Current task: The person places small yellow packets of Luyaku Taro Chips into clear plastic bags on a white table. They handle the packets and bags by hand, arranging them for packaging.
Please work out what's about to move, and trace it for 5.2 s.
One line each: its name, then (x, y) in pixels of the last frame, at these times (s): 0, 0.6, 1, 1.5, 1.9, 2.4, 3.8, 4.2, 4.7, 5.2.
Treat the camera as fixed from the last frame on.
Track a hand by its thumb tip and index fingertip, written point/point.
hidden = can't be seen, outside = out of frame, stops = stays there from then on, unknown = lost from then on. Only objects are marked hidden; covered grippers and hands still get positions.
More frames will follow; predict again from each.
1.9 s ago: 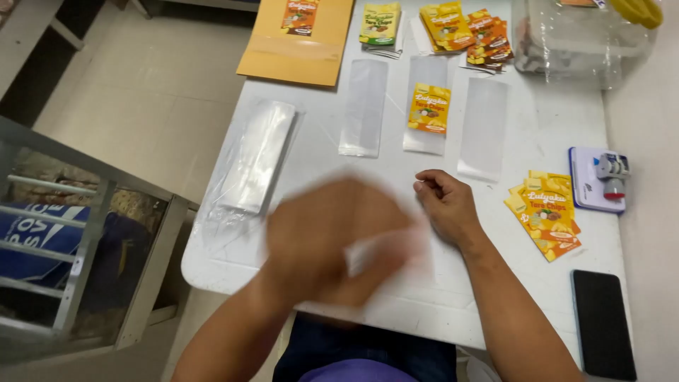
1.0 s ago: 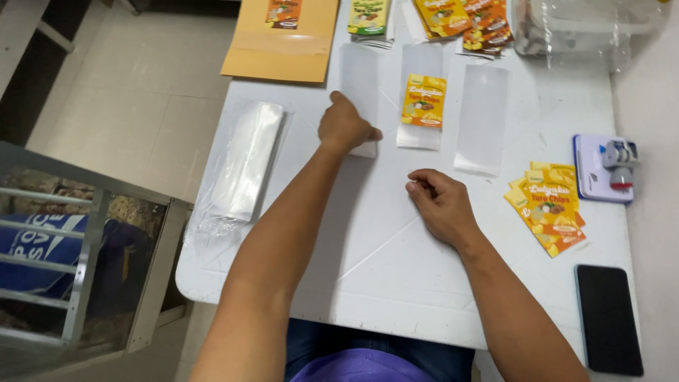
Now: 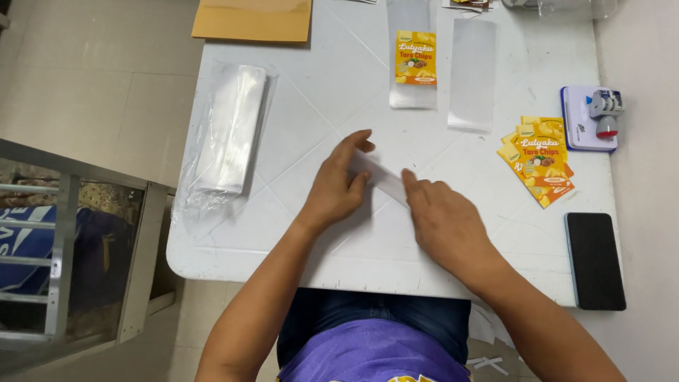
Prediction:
stack of clear plastic bags: (388, 183) (408, 202) (394, 206) (379, 202) stops
left hand: (365, 178)/(367, 131) (359, 167)/(372, 128) (364, 158)/(396, 130) (363, 148)/(392, 127) (350, 116)/(371, 81) outside outside outside outside outside
right hand: (416, 201)/(409, 177) (445, 222)/(442, 203) (408, 243)/(411, 214) (408, 248)/(411, 217) (444, 213)/(446, 191) (446, 214)/(449, 198) (446, 206)/(448, 198) stops

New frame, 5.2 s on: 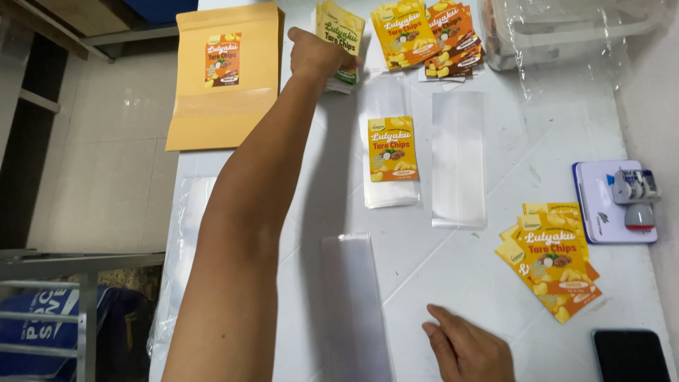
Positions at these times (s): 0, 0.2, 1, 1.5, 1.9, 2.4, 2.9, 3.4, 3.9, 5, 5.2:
stack of yellow-green taro chips packets: (341, 37) (309, 75) (294, 312) (330, 352) (331, 360) (322, 361) (319, 352) (333, 353) (331, 358) (339, 351) (340, 353)
yellow-green taro chips packet: hidden hidden hidden hidden hidden (351, 366) (397, 340) hidden hidden hidden hidden
left hand: (357, 62)/(302, 39) (334, 94)/(294, 72) (304, 363)/(272, 310) outside/(301, 345) outside/(314, 341) outside/(316, 360) outside/(314, 345) outside/(331, 345) outside/(329, 358) outside/(333, 349) outside/(335, 353)
right hand: (430, 326)/(432, 308) (428, 330)/(430, 307) (319, 358)/(328, 311) (329, 359)/(317, 354) (327, 373)/(323, 349) (354, 364)/(365, 349) (411, 334)/(429, 321) (401, 353)/(406, 339) (377, 371)/(388, 349) (389, 362)/(397, 338) (378, 374)/(387, 345)

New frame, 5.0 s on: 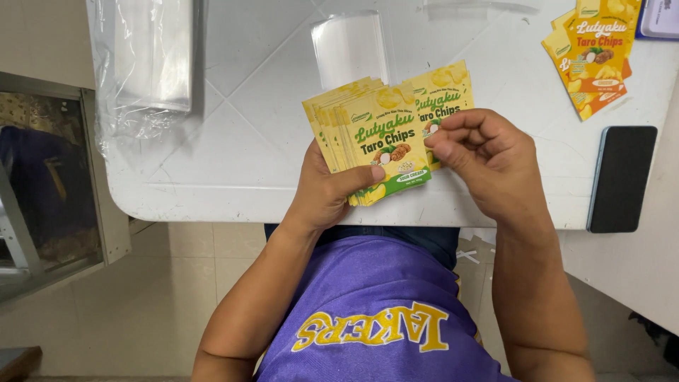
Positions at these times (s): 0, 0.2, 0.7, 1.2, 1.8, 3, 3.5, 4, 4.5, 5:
left hand: (394, 171)/(375, 126) (400, 173)/(377, 130) (385, 171)/(376, 125) (376, 169)/(362, 123) (392, 168)/(368, 128) (393, 175)/(383, 128) (375, 169)/(361, 123) (395, 168)/(371, 133) (406, 170)/(380, 130) (401, 169)/(374, 129)
right hand: (432, 145)/(441, 122) (416, 159)/(428, 131) (439, 140)/(459, 114) (453, 127)/(472, 110) (435, 133)/(448, 116) (409, 165)/(431, 140) (453, 125)/(484, 97) (427, 138)/(441, 118) (410, 158)/(430, 138) (422, 148)/(434, 128)

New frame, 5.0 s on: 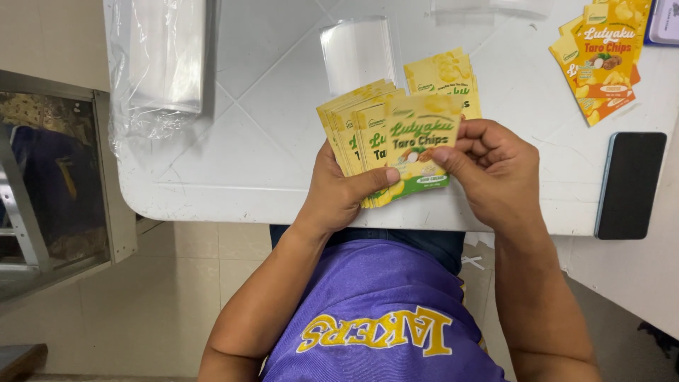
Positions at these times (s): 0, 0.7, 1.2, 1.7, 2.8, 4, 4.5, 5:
stack of yellow-green taro chips packets: (369, 144) (385, 146) (371, 141) (378, 137) (371, 140) stops
right hand: (430, 151)/(442, 132) (428, 159)/(442, 141) (434, 157)/(456, 119) (441, 149)/(461, 124) (429, 146)/(441, 128) (430, 155)/(453, 124) (473, 125)/(491, 100) (462, 125)/(490, 100)

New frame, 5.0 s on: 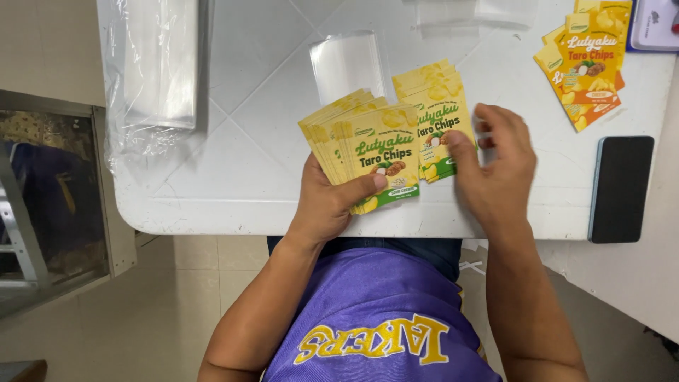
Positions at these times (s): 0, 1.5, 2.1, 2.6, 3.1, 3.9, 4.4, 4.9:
stack of yellow-green taro chips packets: (365, 153) (366, 154) (384, 168) (375, 172) (377, 164) (387, 164) (390, 163) (405, 167)
yellow-green packet with nutrition facts: hidden hidden (403, 163) (430, 158) (475, 143) hidden hidden hidden
left hand: (396, 176)/(369, 140) (389, 179)/(399, 139) (393, 205)/(402, 150) (401, 196)/(395, 155) (390, 190)/(388, 144) (405, 191)/(400, 146) (412, 191)/(403, 145) (428, 196)/(420, 147)
right hand: (451, 134)/(478, 109) (375, 229)/(374, 177) (410, 187)/(428, 155) (426, 169)/(441, 144) (485, 150)/(532, 119) (489, 154)/(521, 119) (482, 163)/(491, 143) (437, 188)/(458, 161)

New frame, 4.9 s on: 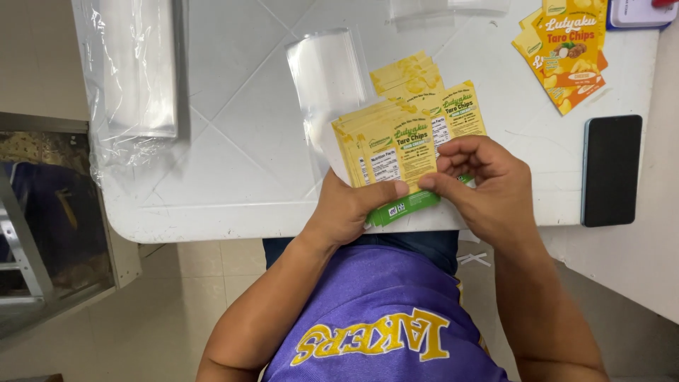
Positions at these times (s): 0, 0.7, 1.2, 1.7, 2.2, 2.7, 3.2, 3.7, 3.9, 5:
stack of yellow-green taro chips packets: (384, 161) (384, 160) (364, 153) (375, 159) (374, 154) (365, 152) (359, 155) (377, 160) (372, 160) (368, 156)
left hand: (407, 188)/(399, 140) (407, 183)/(398, 135) (385, 176)/(377, 143) (402, 182)/(394, 140) (396, 177)/(384, 133) (386, 176)/(377, 139) (383, 181)/(381, 136) (402, 187)/(395, 142) (398, 188)/(392, 144) (385, 180)/(382, 141)
right hand: (420, 181)/(439, 151) (416, 182)/(436, 154) (476, 151)/(496, 130) (431, 173)/(443, 155) (430, 176)/(447, 146) (474, 149)/(499, 124) (457, 158)/(472, 139) (406, 182)/(424, 155) (414, 174)/(428, 156) (457, 160)/(471, 141)

